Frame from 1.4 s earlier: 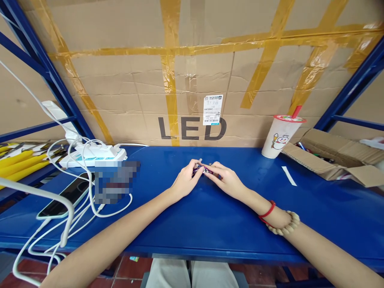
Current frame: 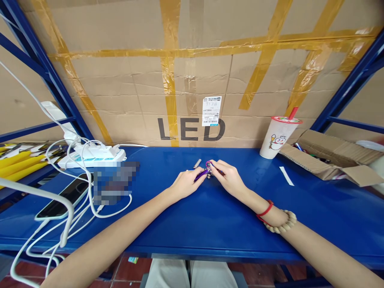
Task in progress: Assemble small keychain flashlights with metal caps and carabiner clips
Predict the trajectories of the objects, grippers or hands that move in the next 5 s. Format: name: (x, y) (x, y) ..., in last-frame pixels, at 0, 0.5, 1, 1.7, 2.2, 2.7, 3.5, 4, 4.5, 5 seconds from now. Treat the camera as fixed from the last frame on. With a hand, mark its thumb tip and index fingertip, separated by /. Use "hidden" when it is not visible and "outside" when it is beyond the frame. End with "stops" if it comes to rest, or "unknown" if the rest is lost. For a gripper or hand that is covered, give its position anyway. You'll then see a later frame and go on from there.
purple flashlight tube: (201, 174) (201, 174) (201, 173) (200, 176) (197, 177) (198, 175) (196, 174) (195, 172) (193, 172) (197, 174)
left hand: (206, 176)/(207, 173) (206, 176)/(205, 173) (205, 175)/(204, 170) (203, 178)/(203, 174) (200, 177)/(200, 175) (201, 178)/(204, 170) (200, 175)/(201, 164) (199, 173)/(199, 168) (198, 173)/(193, 168) (205, 175)/(199, 174)
right hand: (212, 166)/(207, 167) (218, 165)/(216, 163) (207, 168)/(206, 171) (211, 170)/(208, 171) (212, 170)/(210, 171) (208, 178)/(204, 177) (209, 177)/(205, 176) (210, 175)/(209, 176) (210, 176)/(210, 173) (211, 175)/(214, 177)

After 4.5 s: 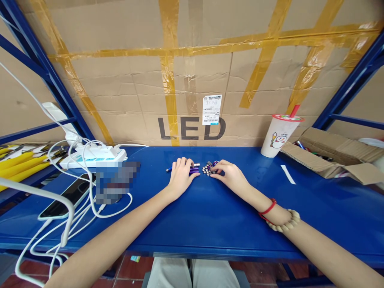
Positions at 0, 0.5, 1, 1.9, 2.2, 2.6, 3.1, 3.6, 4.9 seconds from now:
purple flashlight tube: (194, 171) (198, 174) (200, 178) (201, 176) (201, 176) hidden hidden hidden (199, 170)
left hand: (199, 172)/(193, 167) (206, 174)/(200, 173) (209, 178)/(203, 179) (207, 177)/(204, 178) (208, 178)/(204, 178) (204, 173)/(203, 174) (205, 175)/(205, 175) (204, 173)/(204, 173) (201, 170)/(201, 168)
right hand: (211, 175)/(210, 172) (212, 174)/(215, 176) (211, 173)/(214, 176) (206, 175)/(207, 175) (205, 177)/(206, 179) (215, 167)/(210, 170) (207, 177)/(202, 175) stops

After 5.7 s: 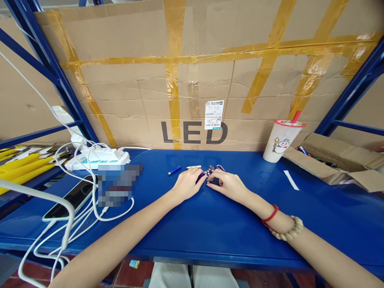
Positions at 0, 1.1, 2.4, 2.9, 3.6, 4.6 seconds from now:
right hand: (208, 184)/(209, 182) (212, 177)/(208, 175) (213, 179)/(211, 179) (213, 179)/(211, 179) (216, 180)/(211, 178) (211, 180)/(214, 180)

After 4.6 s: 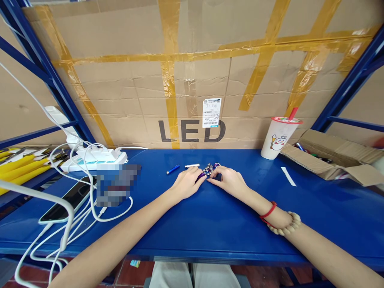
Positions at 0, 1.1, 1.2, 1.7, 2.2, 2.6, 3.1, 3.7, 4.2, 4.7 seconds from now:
left hand: (205, 176)/(201, 178) (205, 174)/(202, 175) (205, 174)/(202, 175) (204, 174)/(201, 176) (205, 174)/(201, 176) (204, 174)/(201, 176) (204, 174)/(202, 175) (206, 175)/(204, 175) (206, 174)/(205, 174) (206, 175)/(208, 172)
right hand: (210, 178)/(212, 179) (211, 170)/(210, 173) (212, 170)/(209, 170) (214, 173)/(212, 167) (218, 172)/(213, 171) (216, 173)/(213, 169) (212, 174)/(210, 172) (210, 171)/(210, 171) stops

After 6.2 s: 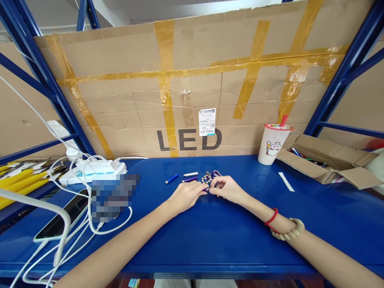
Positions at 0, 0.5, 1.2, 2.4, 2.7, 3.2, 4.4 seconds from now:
purple flashlight tube: (204, 190) (203, 184) (202, 188) (201, 185) (200, 183) (199, 180) (197, 185)
left hand: (206, 191)/(207, 188) (203, 184)/(206, 182) (203, 189)/(202, 190) (205, 186)/(206, 185) (204, 185)/(204, 181) (202, 182)/(202, 179) (202, 184)/(200, 183)
right hand: (206, 190)/(212, 191) (207, 184)/(208, 181) (207, 188)/(208, 188) (207, 185)/(209, 184) (206, 183)/(208, 182) (214, 180)/(214, 176) (214, 181)/(215, 182)

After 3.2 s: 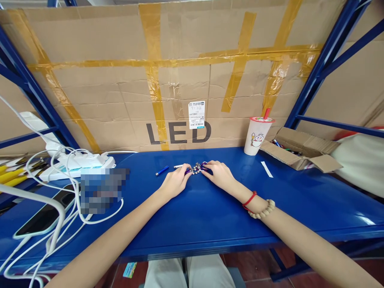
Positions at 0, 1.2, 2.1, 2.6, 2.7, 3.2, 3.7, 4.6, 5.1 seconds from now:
purple flashlight tube: (206, 169) (206, 171) (204, 172) (201, 173) (201, 172) (202, 171) (201, 173) (196, 170) (197, 176)
right hand: (203, 170)/(203, 167) (203, 171)/(203, 172) (197, 173)/(194, 173) (196, 173)/(190, 170) (197, 172)/(190, 168) (196, 173)/(190, 169) (196, 173)/(191, 169) (195, 175)/(189, 165) (194, 178)/(188, 171)

